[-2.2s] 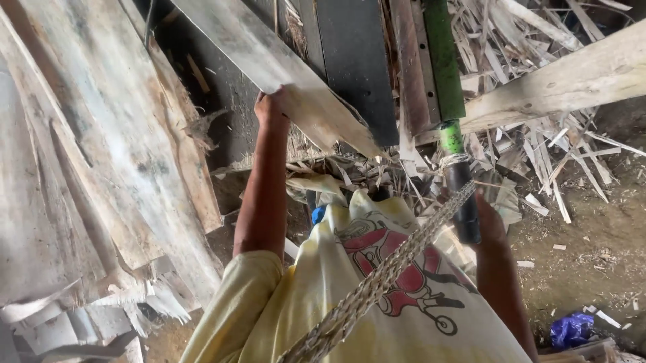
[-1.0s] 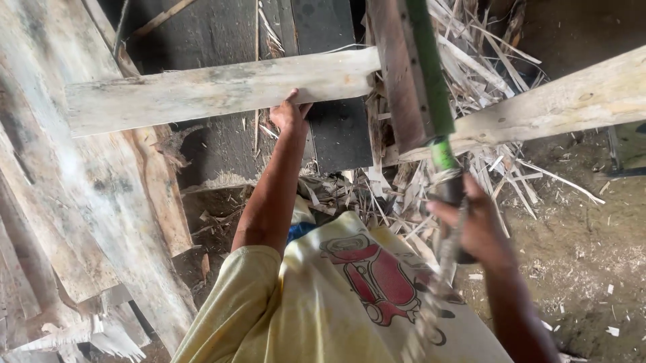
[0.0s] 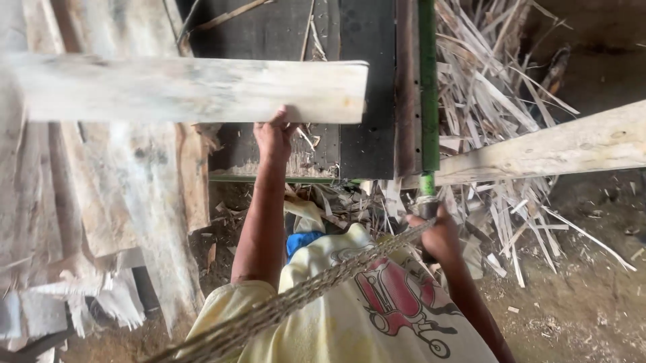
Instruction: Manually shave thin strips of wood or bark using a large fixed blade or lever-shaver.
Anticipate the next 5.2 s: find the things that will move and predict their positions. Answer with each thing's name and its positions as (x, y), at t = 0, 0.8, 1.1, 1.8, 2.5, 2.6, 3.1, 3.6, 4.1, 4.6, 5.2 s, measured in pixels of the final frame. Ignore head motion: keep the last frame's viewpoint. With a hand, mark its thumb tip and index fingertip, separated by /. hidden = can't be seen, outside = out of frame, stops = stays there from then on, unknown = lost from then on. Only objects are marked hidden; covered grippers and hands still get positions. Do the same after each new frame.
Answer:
pale narrow wood veneer strip: (187, 91) (208, 156) (155, 171) hidden hidden hidden hidden hidden hidden hidden hidden
green lever blade with black handle: (421, 96) (337, 155) stops
long veneer strip with orange and dark stains: (139, 151) (139, 151) (139, 151) (154, 114) (122, 68) (127, 70) (251, 73) (261, 66) (298, 70) (322, 138) (337, 65)
left hand: (281, 109)/(274, 107) (279, 219)/(271, 208) (241, 243)/(236, 231) (157, 270)/(131, 267) (125, 269)/(117, 255) (146, 261)/(137, 248) (219, 256)/(199, 231) (241, 217)/(223, 191) (254, 224)/(249, 203) (272, 258)/(266, 233) (280, 233)/(291, 213)
right hand: (407, 218)/(422, 210) (353, 228)/(353, 221) (325, 213)/(322, 212) (225, 253)/(222, 245) (162, 275)/(162, 237) (149, 266)/(158, 229) (244, 208)/(252, 189) (254, 164)/(260, 142) (296, 179)/(300, 168) (317, 206)/(324, 192) (336, 183)/(337, 179)

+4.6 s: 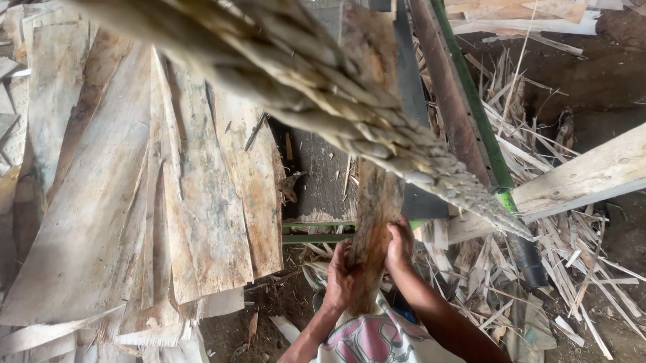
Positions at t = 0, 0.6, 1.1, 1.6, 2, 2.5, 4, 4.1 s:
long veneer strip with orange and dark stains: (378, 176) (383, 119) (380, 132) (317, 128) (319, 136) (314, 82) (298, 125) (336, 185)
left hand: (364, 266)/(358, 241) (361, 251)/(367, 234) (334, 257)/(338, 241) (332, 254)/(324, 240) (291, 219)/(298, 210) (228, 325)/(226, 304) (271, 134)/(263, 142) (281, 119)/(271, 123)
right hand: (391, 225)/(393, 214) (400, 208)/(400, 206) (367, 231)/(370, 223) (351, 216)/(354, 204) (335, 216)/(338, 207) (312, 201)/(311, 186) (287, 97)/(297, 79) (325, 130)/(335, 111)

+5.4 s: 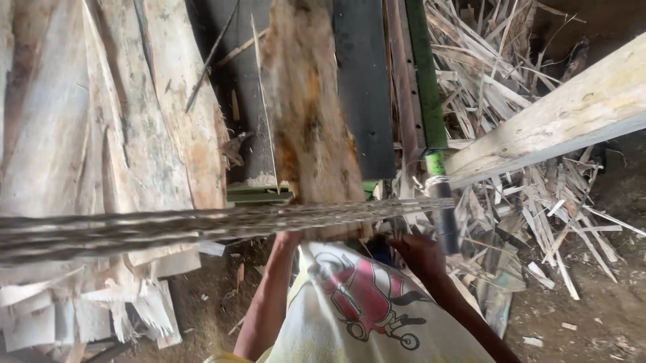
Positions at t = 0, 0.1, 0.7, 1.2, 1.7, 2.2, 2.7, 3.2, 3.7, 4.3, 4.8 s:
green lever blade with black handle: (420, 81) (420, 81) (428, 75) (417, 74) (413, 90) (405, 104) (410, 88) (415, 80) (415, 73) (419, 87) (422, 86)
long veneer strip with orange and dark stains: (308, 106) (311, 107) (360, 100) (360, 92) (361, 89) (360, 95) (338, 92) (341, 86) (338, 65) (358, 85) (368, 83)
left hand: (301, 205)/(305, 204) (302, 197)/(309, 200) (355, 221)/(355, 216) (355, 168)/(356, 171) (360, 158)/(358, 158) (358, 159)/(360, 164) (332, 174)/(327, 172) (381, 182)/(358, 152) (340, 157)/(338, 145) (334, 167)/(333, 153) (353, 159)/(339, 133)
right hand: (394, 247)/(393, 243) (401, 249)/(400, 247) (472, 199)/(445, 194) (430, 218)/(442, 188) (415, 220)/(426, 207) (405, 228)/(414, 218) (419, 215)/(427, 203) (422, 213)/(433, 202) (419, 216)/(435, 206) (422, 214)/(439, 205) (425, 203)/(440, 194)

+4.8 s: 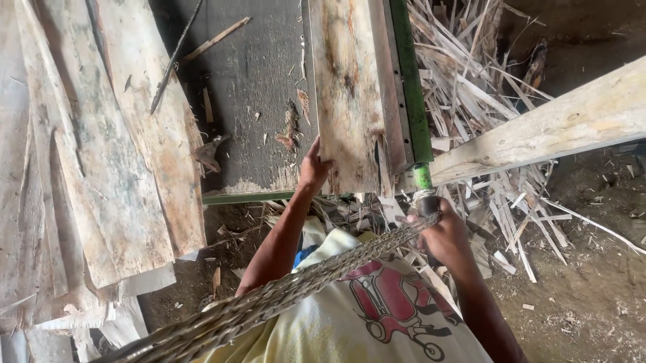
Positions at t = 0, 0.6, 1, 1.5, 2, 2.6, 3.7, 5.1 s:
green lever blade with black handle: (406, 91) (400, 87) (395, 82) (398, 95) (406, 103) (411, 99) (395, 84) (395, 75)
long veneer strip with orange and dark stains: (348, 81) (350, 78) (347, 78) (346, 84) (350, 91) (349, 90) (329, 80) (262, 108)
left hand: (333, 163)/(318, 134) (339, 156)/(322, 130) (337, 153)/(321, 131) (333, 156)/(317, 131) (340, 145)/(321, 127) (337, 147)/(318, 123) (318, 165)/(304, 141) (248, 204)/(257, 201)

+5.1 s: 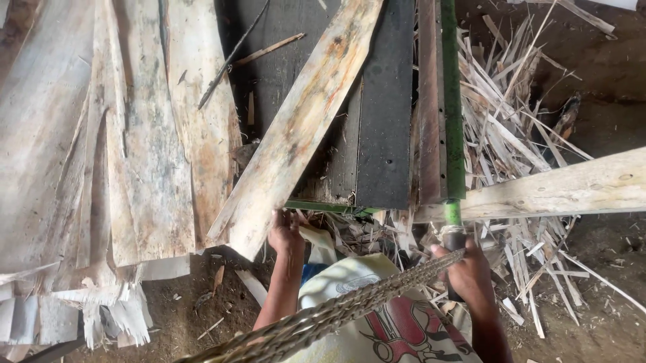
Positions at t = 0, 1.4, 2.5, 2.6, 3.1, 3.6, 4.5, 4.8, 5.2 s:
green lever blade with black handle: (443, 111) (434, 108) (437, 123) (439, 122) (446, 128) (479, 106) (442, 120) (442, 114) (428, 119)
long veneer strip with orange and dark stains: (303, 121) (243, 110) (266, 120) (265, 122) (245, 100) (247, 99) (272, 113) (333, 120) (333, 131)
left hand: (273, 210)/(282, 209) (210, 149)/(214, 150) (257, 129)/(260, 132) (255, 130)/(250, 131) (224, 113)/(220, 114) (222, 112)/(216, 116) (319, 112)/(329, 122) (282, 175)/(263, 158) (286, 209)/(279, 196)
right hand: (435, 248)/(449, 242) (437, 248)/(453, 245) (431, 252)/(449, 244) (434, 254)/(449, 245) (438, 249)/(449, 241) (472, 246)/(482, 245) (436, 254)/(452, 254) (439, 245)/(452, 247) (442, 247)/(460, 244)

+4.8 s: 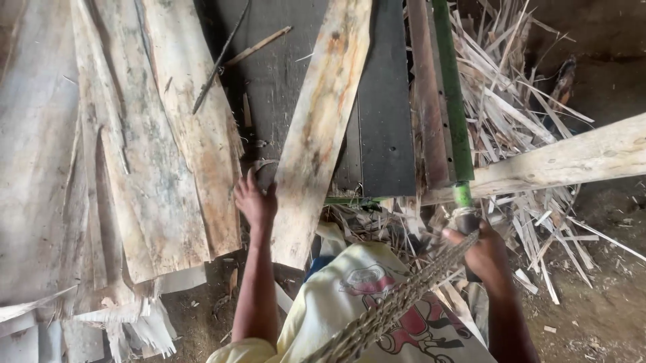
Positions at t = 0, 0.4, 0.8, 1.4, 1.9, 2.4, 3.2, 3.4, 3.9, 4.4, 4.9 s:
green lever blade with black handle: (443, 101) (430, 108) (446, 129) (407, 166) stops
long veneer strip with orange and dark stains: (323, 116) (324, 127) (334, 131) (329, 136) (202, 165) outside hidden hidden hidden hidden hidden
wide veneer sheet with grey mottling: (136, 146) (136, 146) (136, 146) (136, 146) (136, 146) (136, 146) (136, 146) (136, 146) (136, 146) (198, 163) (202, 163)
left hand: (278, 179)/(257, 164) (288, 212)/(277, 200) (308, 215)/(308, 216) (326, 200)/(324, 197) (252, 265)/(253, 263) outside/(56, 338) (206, 259)/(182, 247) (212, 253)/(184, 242) (209, 255)/(179, 246) (215, 255)/(187, 244) (211, 251)/(198, 243)
right hand: (448, 231)/(460, 230) (451, 233)/(468, 226) (456, 234)/(464, 231) (371, 260)/(367, 252) (331, 266)/(328, 256) (158, 288)/(154, 264) (258, 239)/(255, 221) (275, 226)/(278, 203) (281, 217)/(297, 195) (296, 206)/(300, 196) (265, 227)/(278, 205)

